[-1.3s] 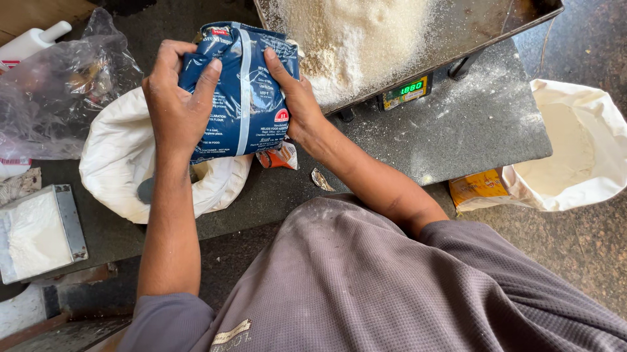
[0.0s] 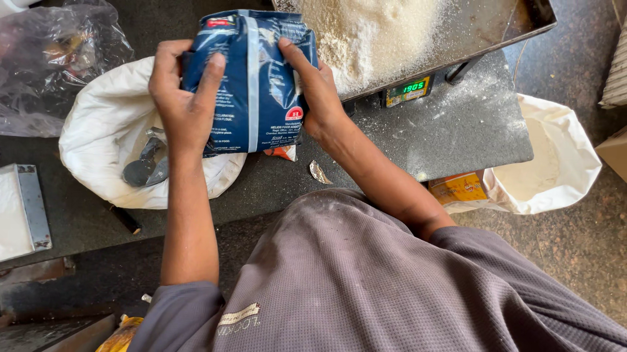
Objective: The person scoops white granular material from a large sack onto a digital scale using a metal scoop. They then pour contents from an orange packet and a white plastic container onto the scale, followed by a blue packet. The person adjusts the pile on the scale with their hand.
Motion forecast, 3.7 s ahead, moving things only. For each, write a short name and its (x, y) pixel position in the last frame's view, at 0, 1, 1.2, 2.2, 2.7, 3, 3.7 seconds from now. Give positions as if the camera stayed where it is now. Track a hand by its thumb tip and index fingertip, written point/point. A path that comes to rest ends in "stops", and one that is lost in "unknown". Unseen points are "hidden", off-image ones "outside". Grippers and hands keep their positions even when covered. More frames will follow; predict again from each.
blue bread improver packet: (251, 83) (276, 134) (293, 139) (279, 109) (290, 94) stops
small white lump of powder: hidden hidden hidden (306, 2) (325, 11) (334, 14) (343, 19)
left hand: (218, 59)/(202, 59) (224, 121)/(256, 106) (234, 107)/(263, 99) (220, 92)/(251, 82) (230, 72)/(256, 58) (225, 74)/(242, 50) (231, 73)/(241, 50)
right hand: (283, 50)/(273, 58) (292, 46)/(285, 30) (320, 32)/(313, 17) outside outside (348, 6)/outside (349, 10)/outside

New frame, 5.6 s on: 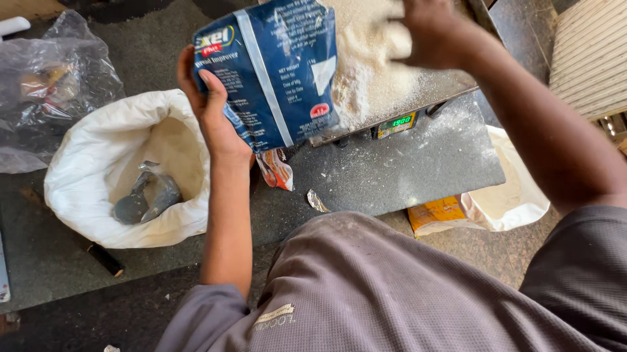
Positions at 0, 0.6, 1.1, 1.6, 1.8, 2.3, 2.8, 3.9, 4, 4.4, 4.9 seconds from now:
blue bread improver packet: (269, 76) (312, 38) (314, 23) outside (240, 37) outside hidden hidden hidden hidden hidden
left hand: (203, 76)/(191, 50) (281, 36)/(241, 8) outside outside outside outside outside (7, 124)/outside outside (75, 153)/(99, 128) (277, 159)/(289, 152)
right hand: (389, 59)/(377, 21) (309, 116)/(333, 48) (317, 99)/(335, 31) (314, 113)/(311, 62) (285, 127)/(288, 37) outside unknown

